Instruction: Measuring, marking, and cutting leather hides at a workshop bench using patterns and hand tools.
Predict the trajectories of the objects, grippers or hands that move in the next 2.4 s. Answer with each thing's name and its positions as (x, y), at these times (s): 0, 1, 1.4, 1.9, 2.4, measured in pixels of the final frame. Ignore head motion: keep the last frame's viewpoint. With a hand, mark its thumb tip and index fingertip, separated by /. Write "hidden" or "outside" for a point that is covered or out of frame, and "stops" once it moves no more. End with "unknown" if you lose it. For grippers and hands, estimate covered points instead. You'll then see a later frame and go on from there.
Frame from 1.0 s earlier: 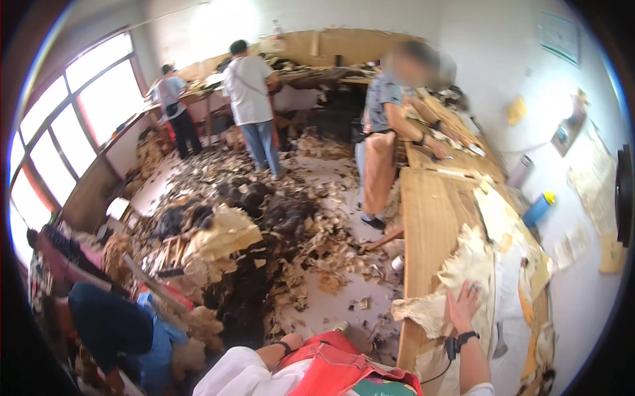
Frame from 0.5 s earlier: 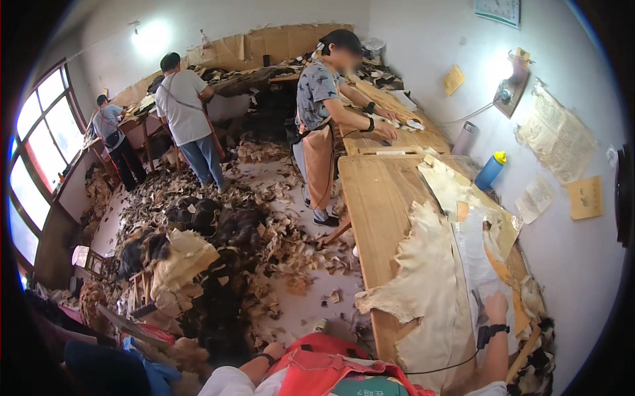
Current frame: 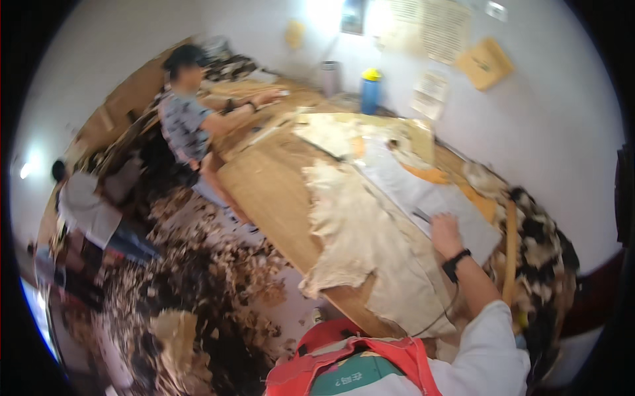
orange and white pattern sheet: (429, 198) (433, 206) (422, 231) (411, 226) (395, 215)
small metal cutting blade: (423, 216) (485, 219) (425, 298) (402, 209) (390, 207)
right hand: (437, 227)/(436, 225) (485, 229)/(488, 223) (431, 303)/(433, 294) (398, 212)/(402, 208) (392, 211)/(391, 198)

